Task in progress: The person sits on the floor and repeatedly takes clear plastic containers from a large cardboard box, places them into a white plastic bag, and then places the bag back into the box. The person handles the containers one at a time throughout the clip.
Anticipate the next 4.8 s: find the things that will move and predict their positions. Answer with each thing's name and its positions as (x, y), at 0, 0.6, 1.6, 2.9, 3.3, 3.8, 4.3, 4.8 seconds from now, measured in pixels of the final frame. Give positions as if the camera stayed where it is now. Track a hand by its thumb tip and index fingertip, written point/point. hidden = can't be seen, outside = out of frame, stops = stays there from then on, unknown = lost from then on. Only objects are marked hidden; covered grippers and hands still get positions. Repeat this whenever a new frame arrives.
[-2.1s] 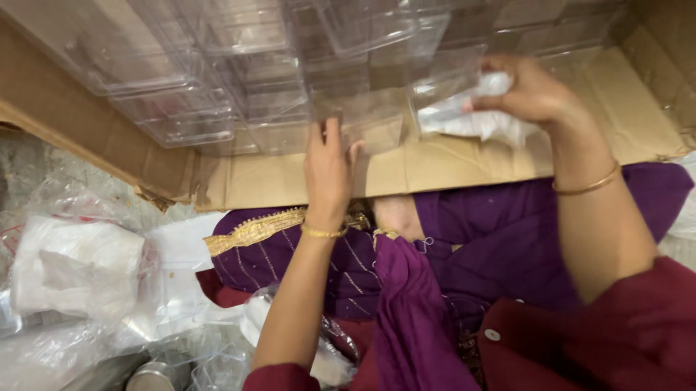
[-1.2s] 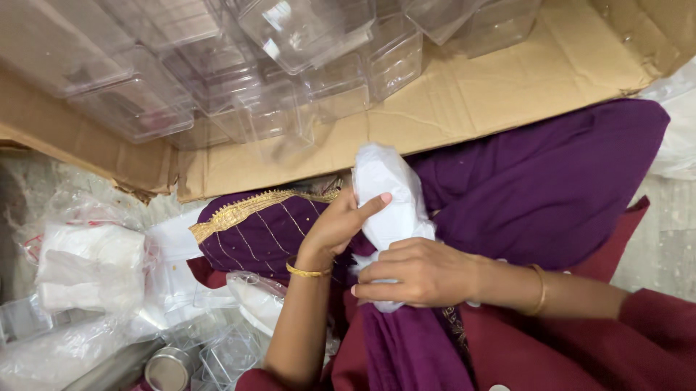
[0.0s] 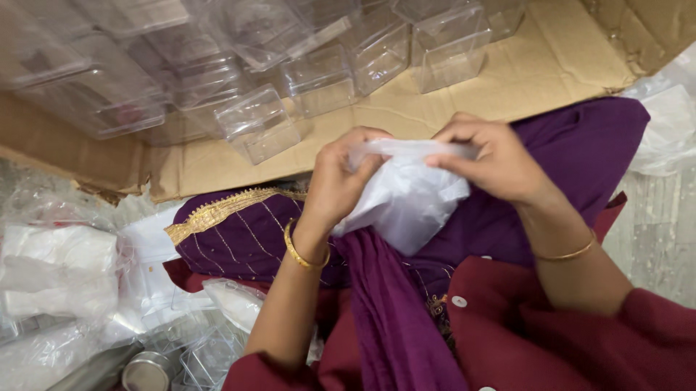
bunch of white plastic bags: (405, 195) (427, 198) (416, 207) (398, 220) (363, 252) (350, 262) (351, 262) (349, 268)
clear plastic container: (450, 49) (450, 49) (482, 138) hidden hidden hidden hidden hidden
thin white plastic bag: hidden (453, 180) (481, 165) hidden hidden hidden hidden hidden
left hand: (389, 163)/(393, 136) (418, 155)/(419, 138) (424, 122)/(433, 119) (394, 174)/(400, 155) (361, 210)/(359, 185) (340, 219)/(337, 197) (337, 223)/(330, 199) (343, 231)/(338, 206)
right hand: (429, 167)/(429, 159) (469, 145)/(456, 133) (513, 108)/(510, 99) outside (554, 252)/(537, 201) (489, 318)/(466, 259) (490, 296)/(463, 233) (494, 301)/(469, 243)

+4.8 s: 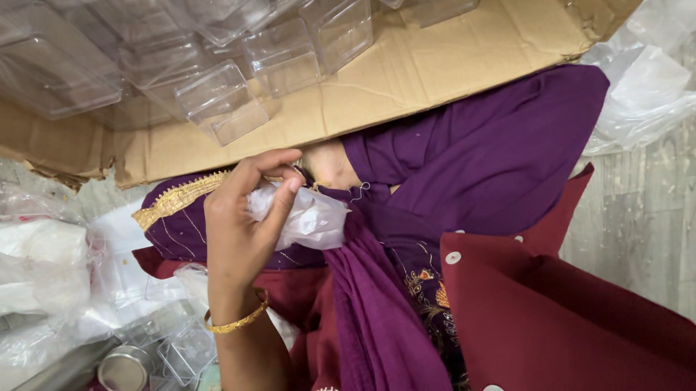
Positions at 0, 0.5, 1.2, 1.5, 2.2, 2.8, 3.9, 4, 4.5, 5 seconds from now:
bunch of white plastic bags: (307, 217) (343, 174) (344, 162) (341, 175) (362, 177) (344, 162) (343, 228) (341, 234) (334, 252) (339, 260)
clear plastic container: (283, 58) (283, 58) (283, 58) (283, 58) (344, 104) (355, 104) (371, 148) (367, 150) (372, 178) (386, 178)
thin white plastic bag: hidden hidden hidden (344, 143) (348, 155) (392, 133) (354, 100) (364, 108) (421, 155) (440, 161)
left hand: (299, 180)/(292, 155) (313, 110)/(338, 117) (331, 127)/(340, 131) (294, 128)/(296, 139) (307, 123)/(301, 93) (303, 99)/(307, 86) (332, 134)/(365, 118) (323, 138)/(385, 138) (323, 150)/(394, 178) (358, 149)/(398, 169)
right hand: (449, 238)/(423, 185) (363, 160)/(343, 107) (372, 118)/(365, 117) (390, 94)/(380, 114) (391, 106)/(374, 66) (376, 68)/(367, 60) (392, 92)/(373, 83) (386, 111)/(394, 65) (408, 193)/(399, 132) (426, 228)/(408, 114)

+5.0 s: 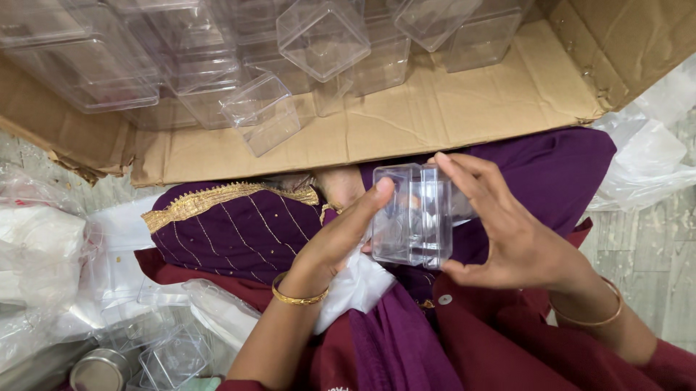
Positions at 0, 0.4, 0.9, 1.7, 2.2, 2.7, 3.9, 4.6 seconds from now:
bunch of white plastic bags: (353, 288) (353, 289) (334, 264) (327, 213) (328, 209) (356, 201) (373, 209) (386, 177)
clear plastic container: (411, 215) (412, 219) (383, 83) (392, 74) (392, 74) (419, 148) (595, 177) hidden
thin white plastic bag: (462, 204) (460, 206) (398, 188) (449, 229) (429, 158) (421, 163) (599, 177) hidden
left hand: (386, 184)/(418, 205) (392, 189)/(416, 212) (391, 234)/(391, 222) (374, 142)/(371, 140) (373, 135)/(369, 122) (369, 136)/(379, 125) (405, 138)/(408, 114) (379, 101)/(397, 100)
right hand: (443, 268)/(444, 160) (430, 275)/(435, 166) (365, 105)/(411, 38) (480, 86)/(458, 86) (484, 112)/(467, 119) (453, 119)/(441, 110) (683, 171)/(631, 157) (665, 76)/(658, 66)

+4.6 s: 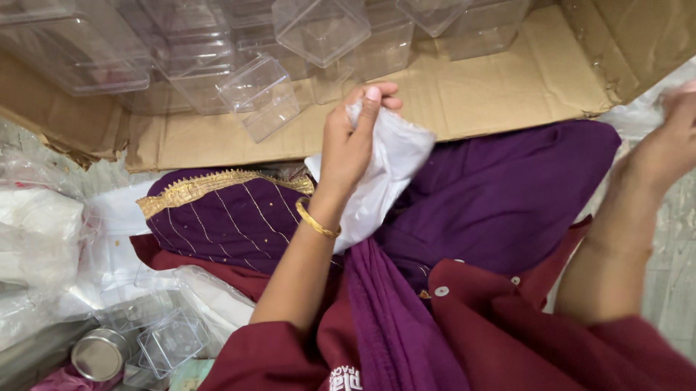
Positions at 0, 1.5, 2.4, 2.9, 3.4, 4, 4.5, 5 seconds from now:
bunch of white plastic bags: (381, 168) (289, 157) (337, 194) (390, 173) (397, 175) (376, 175) (322, 150) (348, 196)
clear plastic container: (259, 97) (258, 99) (419, 228) (695, 90) outside hidden hidden hidden
clear plastic container: (321, 24) (321, 24) (321, 24) (321, 24) (321, 24) (321, 24) (310, 30) (413, 143)
thin white plastic bag: hidden (269, 119) (419, 215) (693, 92) outside hidden hidden hidden
thin white plastic bag: hidden hidden hidden hidden hidden (402, 134) (335, 71) (418, 153)
left hand: (374, 90)/(394, 89) (230, 96)/(214, 74) (375, 115)/(376, 112) (396, 108)/(410, 120) (418, 128)/(411, 131) (368, 111)/(380, 118) (275, 41)/(272, 27) (368, 136)/(376, 116)
right hand: (678, 70)/(672, 58) (308, 79)/(275, 51) (422, 170)/(398, 171) outside (441, 135)/(437, 130) (423, 98)/(411, 106) outside (436, 116)/(434, 120)

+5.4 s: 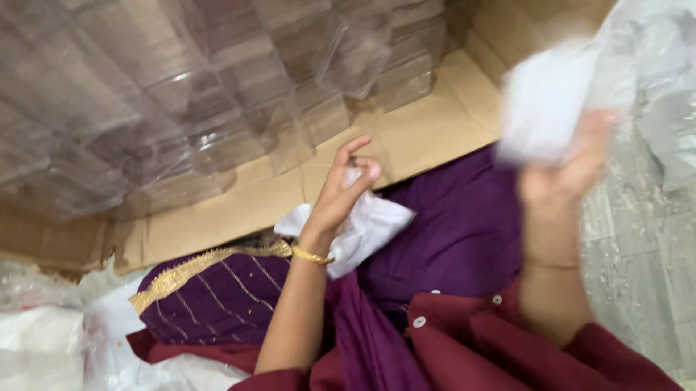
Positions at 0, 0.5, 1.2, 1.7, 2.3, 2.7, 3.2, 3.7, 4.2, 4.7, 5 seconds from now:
bunch of white plastic bags: (364, 228) (379, 211) (371, 212) (335, 193) (347, 241) (345, 215) (406, 207) (399, 208) (401, 204) (367, 195) (365, 206)
clear plastic container: (353, 60) (353, 60) (353, 60) (334, 56) (408, 199) (410, 244) (630, 41) hidden hidden hidden hidden
clear plastic container: (403, 83) (403, 83) (403, 83) (403, 83) (403, 83) (403, 83) (403, 83) (403, 83) (403, 83) (410, 88) (424, 140)
thin white plastic bag: hidden hidden hidden (346, 113) (410, 221) (412, 234) (630, 46) hidden hidden hidden hidden
thin white plastic bag: hidden hidden hidden hidden hidden hidden hidden hidden hidden (428, 129) (431, 151)
left hand: (379, 173)/(375, 148) (380, 161)/(388, 158) (364, 153)/(369, 172) (314, 95)/(311, 97) (371, 170)/(375, 163) (417, 157)/(421, 157) (400, 142)/(419, 149) (412, 157)/(403, 159) (401, 142)/(408, 160) (375, 85)/(365, 81) (376, 115)/(382, 111)
right hand: (601, 120)/(572, 104) (441, 148)/(448, 125) (400, 157)/(393, 161) (356, 33)/(339, 17) (438, 167)/(432, 163) (470, 199)/(446, 199) (612, 83)/(629, 58) (436, 164)/(433, 158) (437, 148)/(431, 147) (435, 59)/(428, 49) (450, 103)/(442, 92)

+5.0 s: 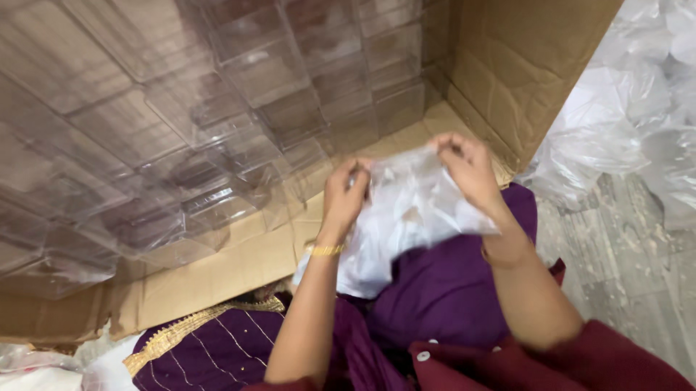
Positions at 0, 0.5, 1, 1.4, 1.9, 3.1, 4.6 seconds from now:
bunch of white plastic bags: (357, 258) (321, 283) (395, 275) (382, 273) (375, 267) (358, 287) (349, 298)
clear plastic container: (411, 190) (408, 313) (582, 216) hidden hidden hidden hidden
clear plastic container: (310, 171) (310, 171) (310, 171) (310, 171) (310, 171) (310, 171) (363, 264)
thin white plastic bag: (419, 201) (407, 297) (581, 215) hidden hidden hidden hidden
thin white plastic bag: hidden hidden hidden hidden hidden (373, 275) (390, 298)
left hand: (362, 169)/(368, 164) (393, 211)/(395, 207) (401, 233)/(405, 220) (386, 231)/(391, 222) (368, 228)/(364, 228) (342, 232)/(345, 219) (326, 247)/(330, 240)
right hand: (434, 153)/(425, 144) (439, 227)/(407, 240) (633, 214)/(614, 214) (585, 109)/(594, 94) (396, 231)/(391, 225) (374, 222)/(363, 205) (389, 225)/(386, 224)

